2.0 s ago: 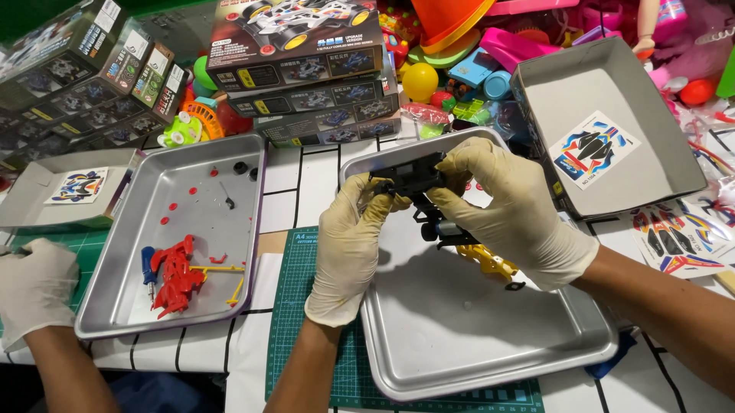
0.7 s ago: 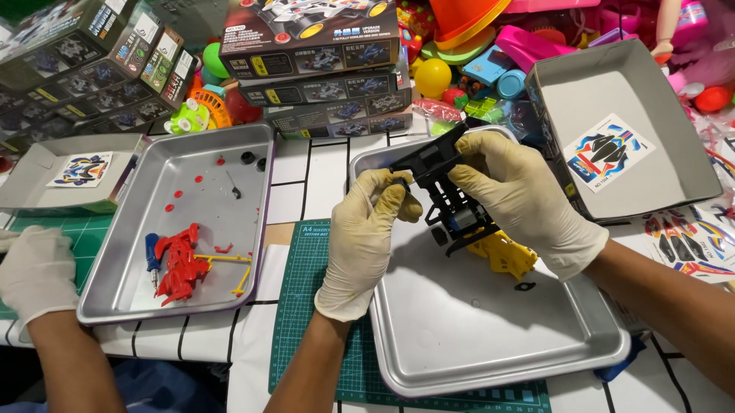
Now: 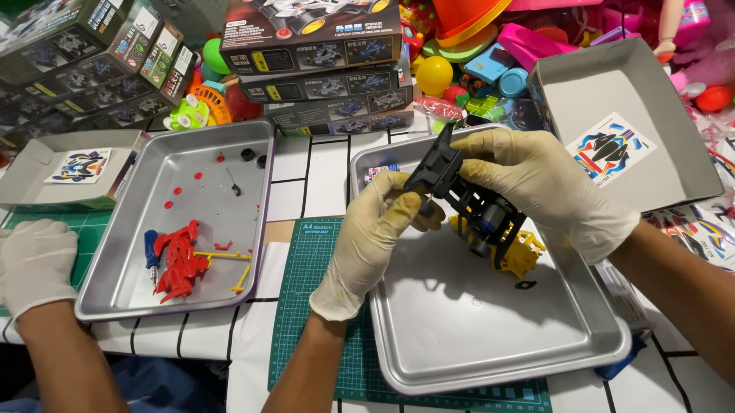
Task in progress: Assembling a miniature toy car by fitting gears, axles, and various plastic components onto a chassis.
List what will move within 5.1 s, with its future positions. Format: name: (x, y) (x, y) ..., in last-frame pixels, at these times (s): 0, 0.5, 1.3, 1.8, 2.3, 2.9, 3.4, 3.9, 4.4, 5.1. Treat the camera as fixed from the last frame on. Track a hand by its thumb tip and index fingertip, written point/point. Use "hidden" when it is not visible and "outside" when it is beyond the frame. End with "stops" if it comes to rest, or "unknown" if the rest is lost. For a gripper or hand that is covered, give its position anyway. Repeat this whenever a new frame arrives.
black toy car chassis: (462, 193) (465, 229) (397, 140) (413, 133) (415, 132) (441, 137) (406, 139) (405, 138) (419, 146) (438, 139)
black wheel with metal axle: (428, 209) (437, 278) (442, 195) (437, 192) (441, 190) (459, 179) (464, 170) (462, 172) (461, 183) (426, 198)
left hand: (425, 193)/(427, 188) (448, 213)/(443, 205) (387, 179)/(365, 158) (403, 188)/(376, 160) (403, 191)/(376, 163) (419, 197)/(397, 176) (424, 193)/(402, 175) (422, 195)/(400, 178) (427, 201)/(407, 180) (402, 186)/(394, 169)
right hand: (445, 170)/(439, 153) (445, 215)/(443, 187) (437, 205)/(435, 182) (445, 189)/(437, 176) (446, 188)/(443, 171) (466, 185)/(459, 163) (462, 180)/(461, 154) (457, 182)/(458, 161) (462, 190)/(466, 160) (434, 202)/(441, 185)

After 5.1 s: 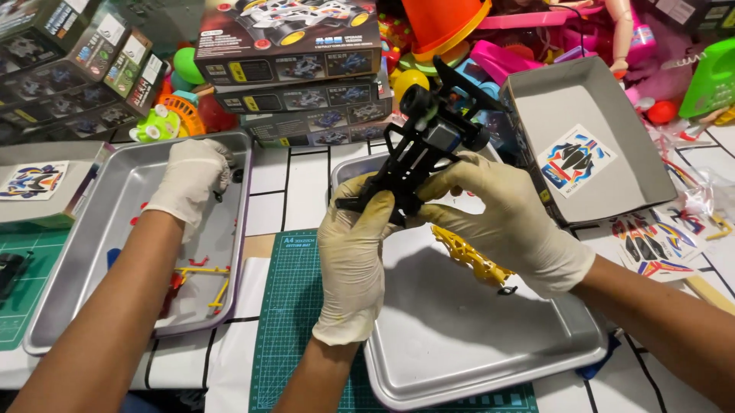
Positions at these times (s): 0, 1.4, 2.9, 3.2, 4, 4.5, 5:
black toy car chassis: (423, 149) (432, 218) (446, 200) (445, 203) (448, 202) (441, 196) (435, 204)
black wheel with metal axle: (412, 206) hidden (393, 199) (390, 198) (389, 200) (393, 199) (389, 203)
left hand: (388, 195)/(380, 178) (411, 215)/(404, 195) (399, 203)/(413, 212) (396, 204)/(408, 201) (393, 206)/(409, 202) (385, 195)/(409, 202) (394, 203)/(401, 214)
right hand: (420, 211)/(427, 194) (470, 183)/(429, 170) (440, 189)/(453, 172) (440, 192)/(453, 172) (441, 195)/(454, 182) (434, 202)/(440, 174) (429, 199)/(441, 180)

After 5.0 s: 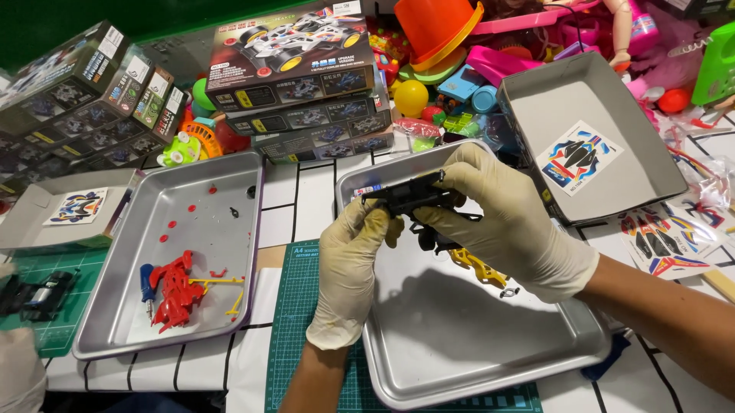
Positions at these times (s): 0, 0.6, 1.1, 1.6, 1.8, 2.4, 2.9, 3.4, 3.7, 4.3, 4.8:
black toy car chassis: (423, 210) (410, 237) (405, 239) (406, 244) (407, 243) (404, 241) (403, 240) (408, 235) (411, 237) (395, 222) (415, 211)
black wheel with metal axle: (380, 211) (362, 227) (359, 228) (361, 231) (361, 232) (359, 230) (361, 232) (367, 235) (369, 235) (351, 223) hidden
small black wheel: hidden (437, 195) (433, 198) (430, 206) (430, 205) (427, 201) (432, 198) (438, 193) (436, 192) (411, 180) (410, 176)
left hand: (385, 211)/(394, 221) (378, 214)/(364, 195) (377, 219)/(356, 205) (386, 218)/(385, 201) (387, 215)/(388, 206) (385, 221)/(383, 204) (384, 216)/(386, 203) (387, 220)/(380, 198) (387, 220)/(379, 191) (373, 203)/(361, 181) (405, 213)/(404, 215)
right hand: (417, 205)/(425, 187) (410, 224)/(414, 199) (419, 219)/(414, 189) (423, 224)/(398, 187) (422, 222)/(397, 188) (422, 218)/(409, 193) (432, 219)/(434, 180) (434, 210)/(445, 182) (433, 209)/(446, 183) (407, 224)/(414, 165) (399, 253)/(411, 161)

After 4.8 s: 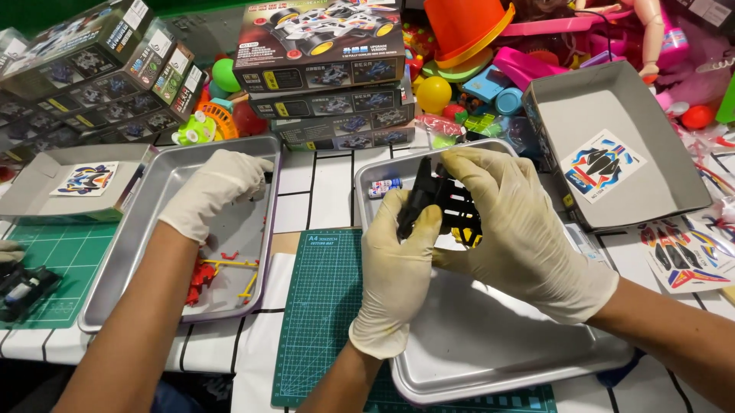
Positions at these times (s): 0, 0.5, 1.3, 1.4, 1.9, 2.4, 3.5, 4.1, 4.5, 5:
black toy car chassis: (446, 206) (450, 205) (447, 206) (447, 206) (452, 207) (451, 201) (440, 204) (441, 220) (439, 232) (441, 228)
black wheel with metal axle: hidden hidden hidden hidden hidden hidden (403, 181) (402, 192) (394, 200) (395, 203)
small black wheel: (443, 171) (446, 170) (454, 172) (455, 172) (460, 173) hidden (470, 166) (464, 174) (459, 183) (463, 176)
left hand: (435, 208)/(433, 210) (446, 211)/(445, 203) (447, 212)/(446, 190) (447, 211)/(446, 191) (429, 202)/(430, 189) (443, 217)/(427, 177) (430, 209)/(432, 199) (422, 200)/(415, 183) (411, 198)/(408, 196) (411, 200)/(411, 197)
right hand: (424, 248)/(449, 156) (434, 236)/(447, 146) (438, 229)/(435, 157) (439, 231)/(437, 156) (458, 196)/(450, 147) (481, 170)/(468, 164) (480, 161)/(462, 159) (466, 186)/(459, 171) (458, 186)/(453, 180) (461, 182)/(458, 185)

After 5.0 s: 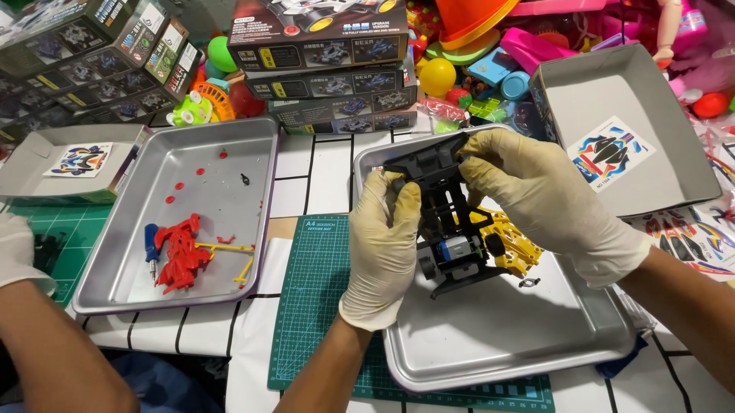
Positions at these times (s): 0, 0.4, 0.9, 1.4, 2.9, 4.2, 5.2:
black wheel with metal axle: (396, 187) (406, 179) (404, 179) (400, 180) (401, 192) (406, 200) (403, 194)
small black wheel: (467, 160) (470, 155) (470, 156) (469, 157) hidden (467, 181) (466, 177)
left hand: (413, 184)/(413, 182) (415, 189)/(410, 161) (418, 185)/(413, 171) (412, 184)/(412, 167) (423, 193)/(414, 186) (430, 198)/(421, 199) (427, 194)/(426, 178)
right hand: (465, 166)/(462, 170) (472, 155)/(466, 162) (470, 157)/(468, 160) (468, 161)/(464, 164) (465, 164)/(470, 186) (448, 187)/(449, 177) (449, 185)/(445, 173)

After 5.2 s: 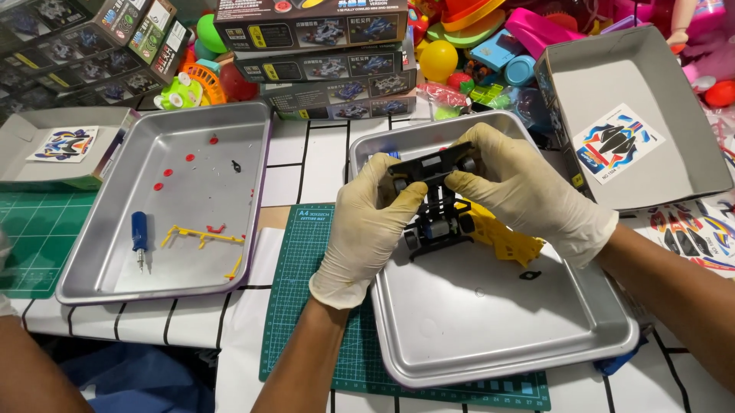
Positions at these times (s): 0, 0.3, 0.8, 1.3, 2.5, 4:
black toy car chassis: (435, 201) (441, 188) (444, 187) (430, 182) (427, 190) (417, 184)
black wheel with metal axle: (400, 184) (407, 178) (408, 177) (395, 154) (387, 155) (383, 149)
small black wheel: (467, 165) (478, 153) (479, 149) (467, 141) (456, 141) (455, 145)
left hand: (425, 183)/(424, 166) (426, 190)/(416, 163) (428, 191)/(422, 164) (429, 188)/(435, 174) (417, 176)/(426, 162) (408, 172)/(413, 157)
right hand: (449, 174)/(445, 162) (456, 165)/(456, 152) (461, 164)/(460, 148) (492, 128)/(462, 139) (461, 141)/(449, 153) (469, 143)/(456, 149)

